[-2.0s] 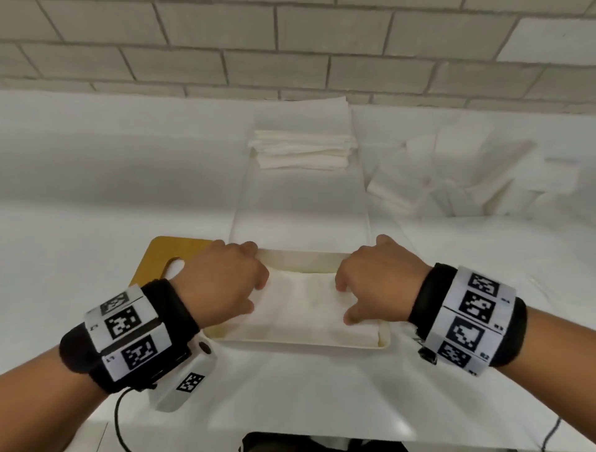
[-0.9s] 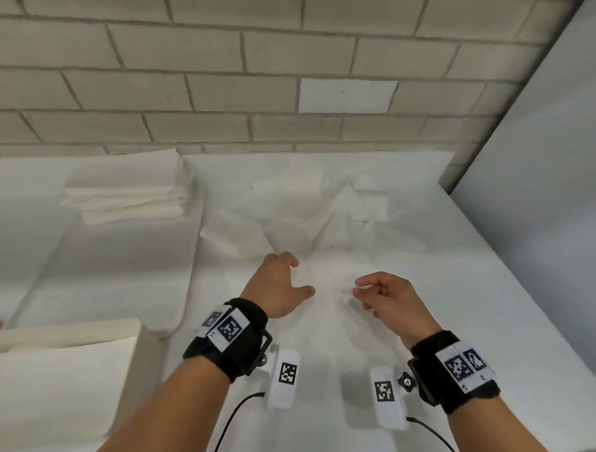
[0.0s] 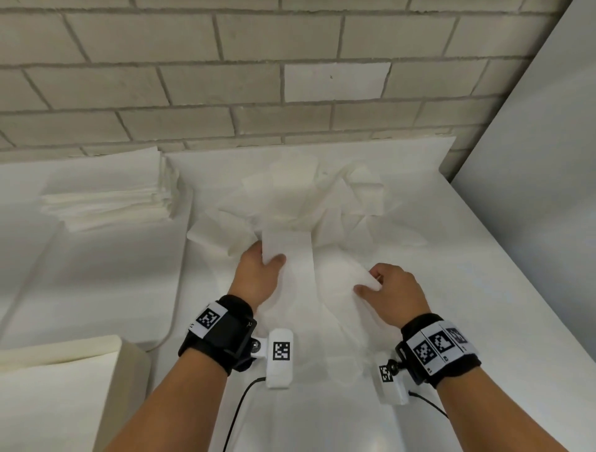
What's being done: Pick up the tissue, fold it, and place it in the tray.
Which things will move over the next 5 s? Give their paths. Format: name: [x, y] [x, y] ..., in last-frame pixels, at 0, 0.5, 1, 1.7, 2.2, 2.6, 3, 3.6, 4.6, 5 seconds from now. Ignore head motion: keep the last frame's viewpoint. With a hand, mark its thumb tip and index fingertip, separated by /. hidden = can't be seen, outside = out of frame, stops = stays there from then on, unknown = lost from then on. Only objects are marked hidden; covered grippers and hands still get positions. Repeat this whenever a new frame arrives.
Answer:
white tissue sheets: [312, 294] [303, 294] [294, 288] [310, 238] [303, 220] [311, 255] [315, 260] [295, 243] [9, 426] [40, 413]
left hand: [281, 255]/[285, 248] [273, 267]/[285, 264] [264, 245]/[286, 251] [321, 249]/[306, 222] [264, 212]/[244, 192] [269, 259]/[258, 231] [264, 269]/[276, 250] [241, 239]/[247, 232] outside [12, 313]/[27, 313]
right hand: [354, 286]/[368, 286] [388, 242]/[383, 254] [316, 288]/[322, 295] [312, 267]/[303, 251] [354, 230]/[354, 224] [351, 259]/[349, 246] [352, 263]/[368, 250] [335, 246]/[339, 235] [44, 423]/[78, 390] [89, 314]/[98, 323]

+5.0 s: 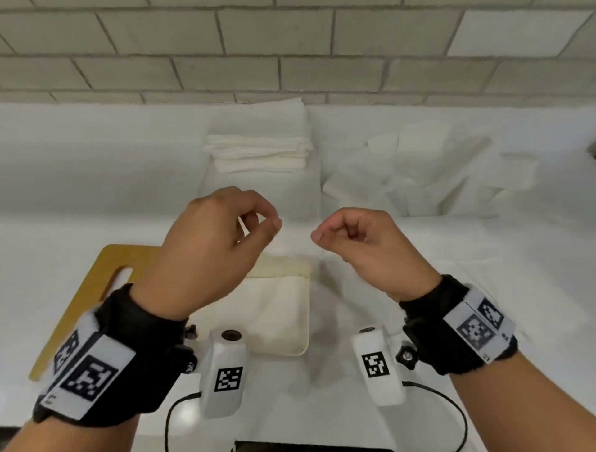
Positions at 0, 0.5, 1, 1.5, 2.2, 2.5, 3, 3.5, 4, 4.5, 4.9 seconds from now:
white tissue sheets: hidden [450, 246] [436, 230] [408, 259] [437, 260] [413, 256] [394, 234] [409, 222] [411, 205] [407, 204] [410, 227]
left hand: [279, 218]/[282, 221] [448, 247]/[434, 210] [431, 210]/[420, 215] [403, 239]/[406, 231] [405, 253]/[421, 247] [408, 227]/[425, 234] [445, 232]/[437, 228] [495, 223]/[437, 174] [492, 207]/[471, 181] [426, 188]/[417, 172] [414, 223]/[409, 209]
right hand: [313, 233]/[318, 242] [486, 262]/[483, 264] [499, 262]/[517, 246] [493, 264]/[513, 252] [514, 235]/[501, 235] [460, 223]/[454, 223] [437, 243]/[424, 224] [454, 228]/[444, 212] [464, 215]/[457, 204] [508, 207]/[516, 202] [496, 226]/[500, 216]

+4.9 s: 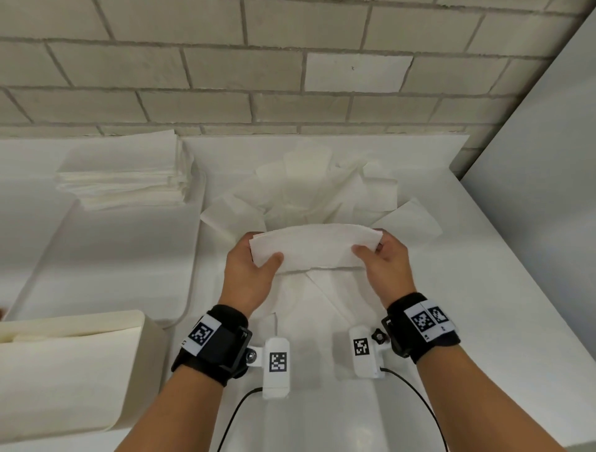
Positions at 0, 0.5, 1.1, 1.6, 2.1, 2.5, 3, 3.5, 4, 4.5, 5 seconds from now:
white tissue sheets: [317, 247] [305, 246] [132, 332] [139, 366] [66, 383] stops
white tissue sheets: [412, 221] [412, 221] [412, 221] [412, 221] [412, 221] [412, 221] [396, 231] [423, 222] [306, 232] [305, 251] [321, 267]
left hand: [278, 253]/[272, 239] [254, 251]/[256, 230] outside outside [202, 234]/[200, 236] [336, 257]/[324, 247] [347, 228]/[339, 221] [405, 224]/[386, 198] [290, 231]/[298, 228] [292, 249]/[296, 247] [293, 232]/[306, 247]
right hand: [355, 249]/[355, 239] [354, 251]/[361, 248] [94, 350]/[85, 326] [66, 365]/[88, 345] [249, 266]/[249, 269] [399, 243]/[420, 235] [400, 239]/[415, 234] [416, 219]/[417, 185] [352, 189]/[363, 199] [382, 118]/[378, 122] [339, 276]/[336, 270]

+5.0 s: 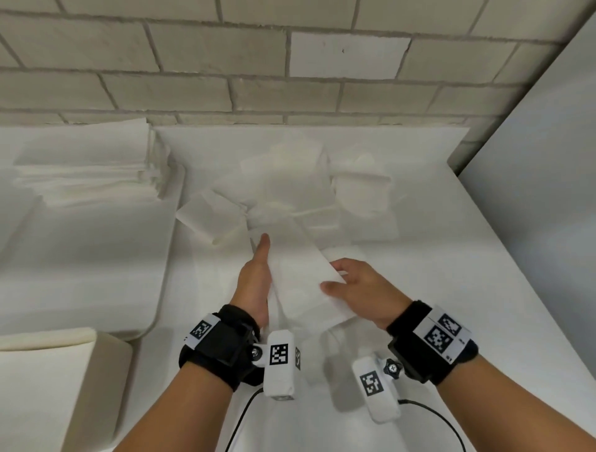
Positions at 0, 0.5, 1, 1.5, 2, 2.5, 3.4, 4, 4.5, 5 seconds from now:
white tissue sheets: [300, 278] [287, 267] [282, 281] [313, 275] [305, 216] [289, 196] [297, 247] [297, 251] [299, 248] [242, 266]
left hand: [273, 235]/[288, 250] [289, 261]/[288, 253] [271, 264]/[273, 257] [276, 231]/[284, 235] [300, 223]/[293, 200] [255, 200]/[227, 168] [261, 256]/[247, 231] [253, 255]/[237, 228] [259, 263]/[266, 261] [152, 283]/[157, 268]
right hand: [322, 283]/[319, 277] [315, 268]/[326, 261] [358, 272]/[368, 272] [324, 219]/[334, 229] [312, 261]/[304, 244] [348, 230]/[348, 217] [337, 251]/[333, 237] [341, 253]/[363, 248] [352, 256]/[348, 249] [285, 292]/[290, 275]

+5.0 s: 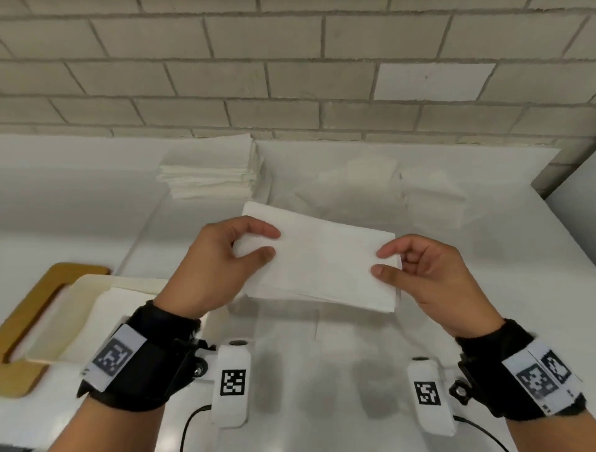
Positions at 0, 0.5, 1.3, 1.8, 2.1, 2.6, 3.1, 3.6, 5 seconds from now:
white tissue sheets: [319, 261] [188, 308] [144, 328] stops
white tissue sheets: [433, 205] [433, 205] [433, 205] [433, 205] [434, 210] [419, 200] [364, 272] [351, 294] [356, 259]
left hand: [270, 249]/[278, 237] [83, 298]/[91, 290] [246, 253]/[249, 248] [324, 230]/[308, 223] [326, 220]/[313, 211] [394, 181]/[403, 205] [354, 249]/[358, 242] [339, 274]/[343, 266] [333, 266]/[340, 263]
right hand: [373, 272]/[378, 259] [176, 303]/[176, 291] [275, 277]/[272, 284] [449, 241]/[447, 243] [459, 199]/[463, 221] [438, 189]/[437, 193] [378, 251]/[383, 263] [362, 180]/[378, 193] [381, 207]/[373, 206]

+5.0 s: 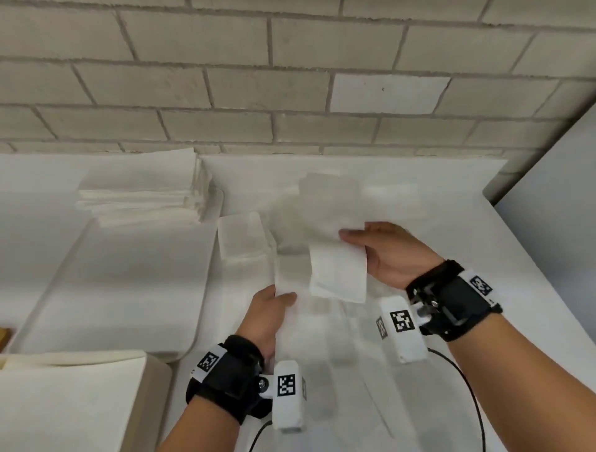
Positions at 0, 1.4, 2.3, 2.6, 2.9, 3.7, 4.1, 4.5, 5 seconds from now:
white tissue sheets: [317, 289] [335, 285] [331, 271] [327, 278] [326, 266] [188, 319] [3, 427] [6, 435] outside
left hand: [292, 300]/[300, 294] [294, 286]/[276, 265] [287, 278]/[278, 256] [283, 287]/[271, 262] [282, 280]/[270, 252] [124, 306]/[125, 297] outside outside [80, 333]/[93, 323]
right hand: [340, 236]/[331, 236] [384, 284]/[389, 275] [372, 275]/[368, 260] [365, 280]/[368, 265] [363, 272]/[373, 255] [268, 305]/[264, 294] [71, 423]/[84, 378] [29, 438]/[72, 398] [213, 339]/[222, 339]

